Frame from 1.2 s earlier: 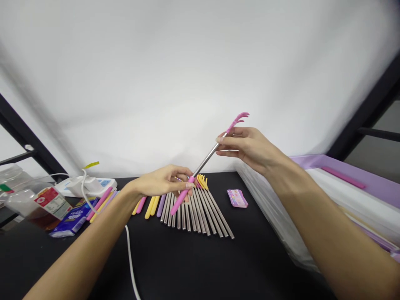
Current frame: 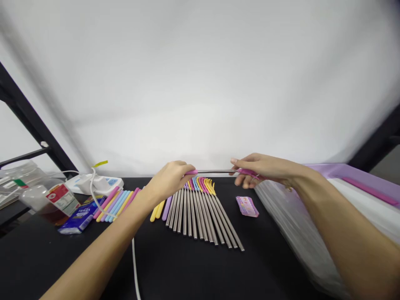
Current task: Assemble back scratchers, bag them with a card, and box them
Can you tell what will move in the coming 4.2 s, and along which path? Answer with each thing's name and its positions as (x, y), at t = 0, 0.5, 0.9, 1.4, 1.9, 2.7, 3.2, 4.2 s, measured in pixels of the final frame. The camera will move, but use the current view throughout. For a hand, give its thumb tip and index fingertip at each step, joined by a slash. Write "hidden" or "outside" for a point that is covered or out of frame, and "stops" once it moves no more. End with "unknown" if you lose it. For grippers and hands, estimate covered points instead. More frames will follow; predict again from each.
pink telescopic back scratcher: (216, 172) (216, 170) (213, 172) (218, 172) (217, 176) (207, 168) (199, 169) (179, 162)
left hand: (195, 173)/(194, 177) (204, 177)/(194, 189) (203, 178)/(199, 184) (207, 176)/(202, 186) (215, 180)/(214, 188) (184, 173)/(183, 177) (178, 171)/(178, 173) (170, 161)/(163, 167)
right hand: (229, 160)/(232, 176) (220, 159)/(245, 172) (212, 163)/(230, 178) (224, 152)/(235, 173) (214, 160)/(226, 177) (222, 160)/(237, 174) (214, 161)/(232, 176) (231, 147)/(247, 170)

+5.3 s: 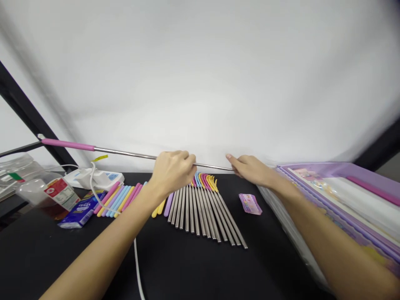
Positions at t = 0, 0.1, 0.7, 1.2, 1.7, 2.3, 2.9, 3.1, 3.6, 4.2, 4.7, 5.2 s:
pink telescopic back scratcher: (154, 157) (156, 162) (184, 164) (205, 171) (219, 175) (210, 172) (188, 158) (159, 161) (175, 156) (148, 160) (161, 168) (199, 167)
left hand: (193, 164)/(190, 167) (201, 167)/(198, 170) (171, 156)/(169, 160) (186, 168)/(182, 173) (199, 175)/(196, 177) (202, 175)/(196, 173) (177, 157)/(171, 160) (191, 162)/(188, 165) (168, 151)/(165, 156) (195, 164)/(192, 168) (199, 164)/(193, 169) (190, 165)/(188, 169)
right hand: (222, 154)/(238, 174) (213, 154)/(228, 176) (231, 150)/(245, 171) (234, 143)/(240, 169) (223, 147)/(227, 170) (228, 150)/(239, 169) (250, 146)/(260, 165) (243, 146)/(252, 166) (262, 140)/(262, 162) (243, 146)/(245, 166) (235, 143)/(237, 164) (240, 143)/(240, 164)

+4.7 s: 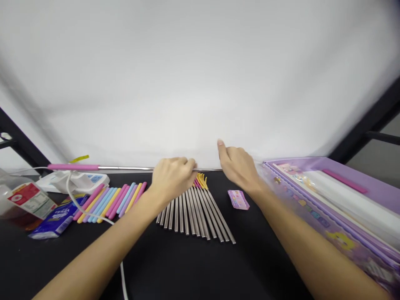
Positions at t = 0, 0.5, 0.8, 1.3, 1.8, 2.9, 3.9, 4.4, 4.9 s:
pink telescopic back scratcher: (149, 168) (188, 166) (200, 173) (208, 174) (209, 175) (220, 173) (194, 185) (190, 184) (187, 182)
clear plastic bag: hidden hidden hidden hidden hidden hidden (228, 153) (220, 156) (211, 157)
left hand: (188, 163)/(182, 168) (179, 164)/(177, 167) (187, 171)/(184, 175) (198, 175)/(189, 180) (193, 173)/(193, 174) (216, 179)/(212, 188) (188, 189)/(185, 194) (187, 187)/(191, 183) (185, 185)/(190, 182)
right hand: (224, 140)/(226, 162) (228, 140)/(229, 161) (218, 148)/(221, 164) (213, 151)/(216, 169) (206, 162)/(221, 175) unknown

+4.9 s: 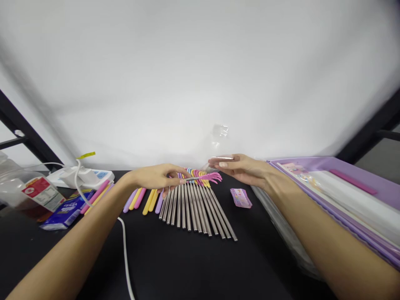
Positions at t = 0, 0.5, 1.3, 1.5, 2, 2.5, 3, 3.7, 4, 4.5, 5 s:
pink telescopic back scratcher: (189, 179) (185, 178) (184, 177) (188, 174) (189, 175) (207, 164) (207, 166) (219, 157) (220, 157) (221, 156) (223, 155)
clear plastic bag: (213, 155) (219, 153) (220, 151) (220, 151) (219, 149) (223, 155) (224, 152) (231, 150) (230, 151) (226, 154) (225, 153)
left hand: (188, 182)/(193, 180) (186, 181)/(189, 179) (188, 179)/(191, 178) (187, 178)/(189, 178) (194, 176)/(195, 174) (194, 177)/(199, 166) (190, 183)/(196, 166) (193, 181)/(198, 166) (192, 181)/(199, 169) (198, 186)/(199, 163) (197, 180)/(200, 169)
right hand: (217, 165)/(213, 161) (217, 156)/(219, 156) (215, 153)/(219, 160) (215, 154)/(219, 158) (210, 158)/(210, 159) (210, 156)/(210, 158) (205, 160)/(204, 163) (204, 163)/(202, 164) (204, 166)/(203, 166) (203, 167)/(203, 167) (206, 165)/(208, 166)

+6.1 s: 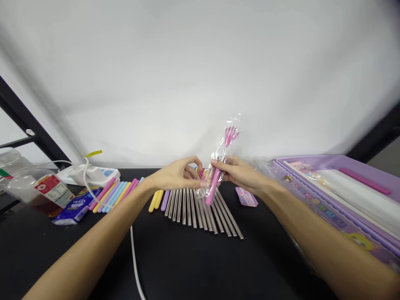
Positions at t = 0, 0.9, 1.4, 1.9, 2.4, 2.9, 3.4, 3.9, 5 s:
pink telescopic back scratcher: (222, 163) (220, 229) (214, 240) (214, 245) stops
clear plastic bag: (222, 163) (220, 229) (214, 236) (214, 239) stops
small pink and purple card: (246, 197) (246, 197) (246, 197) (246, 197) (246, 197) (246, 197) (246, 197) (246, 197) (249, 189)
left hand: (207, 182)/(202, 171) (207, 173)/(207, 150) (212, 186)/(217, 165) (210, 190)/(214, 171) (211, 192)/(214, 170) stops
right hand: (211, 162)/(211, 173) (205, 174)/(201, 171) (214, 154)/(214, 164) (256, 207)/(245, 185) (254, 203)/(244, 184) (253, 202)/(246, 187) (251, 203)/(244, 185) (251, 199)/(245, 185) (246, 192)/(249, 184)

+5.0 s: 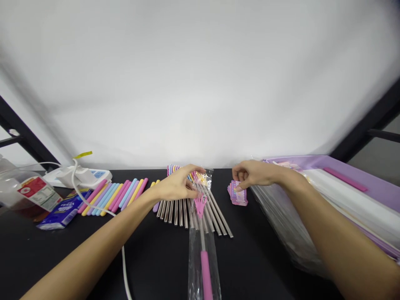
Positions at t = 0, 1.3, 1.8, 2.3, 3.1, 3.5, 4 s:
small pink and purple card: (238, 188) (235, 182) (211, 164) (211, 172) (211, 167) (209, 162) (209, 170)
left hand: (202, 195)/(206, 173) (203, 197)/(207, 175) (204, 194)/(206, 164) (205, 192)/(208, 157) (205, 194)/(204, 151) (204, 192)/(203, 151) (205, 189)/(202, 155)
right hand: (236, 192)/(239, 184) (232, 180)/(234, 184) (218, 167)/(212, 157) (215, 170)/(211, 166) (212, 162)/(203, 158) (212, 159)/(199, 153) (209, 167)/(205, 156)

